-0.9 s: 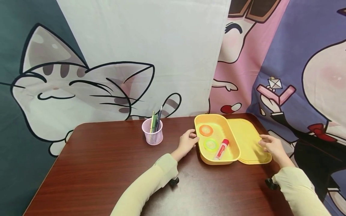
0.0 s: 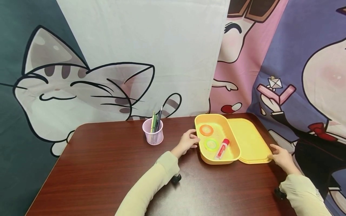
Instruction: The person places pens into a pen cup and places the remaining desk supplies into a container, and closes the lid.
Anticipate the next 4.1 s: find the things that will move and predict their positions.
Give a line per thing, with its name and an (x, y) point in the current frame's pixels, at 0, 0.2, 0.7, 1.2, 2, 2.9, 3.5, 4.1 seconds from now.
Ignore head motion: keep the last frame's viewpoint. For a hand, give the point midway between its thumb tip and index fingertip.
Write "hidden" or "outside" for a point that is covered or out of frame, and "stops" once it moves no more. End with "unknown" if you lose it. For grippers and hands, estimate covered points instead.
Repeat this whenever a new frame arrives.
yellow plastic container lid: (249, 140) (249, 140) (249, 141) (250, 140) hidden (253, 124) (246, 121) (238, 123)

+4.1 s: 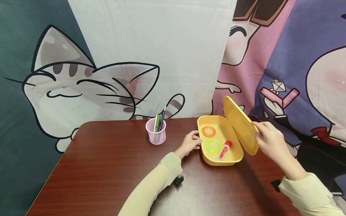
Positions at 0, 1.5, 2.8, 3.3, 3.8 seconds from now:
yellow plastic container lid: (241, 125) (225, 133) (220, 136) (220, 138) (217, 138)
right hand: (256, 128) (217, 147) (205, 153) (207, 152) (223, 140)

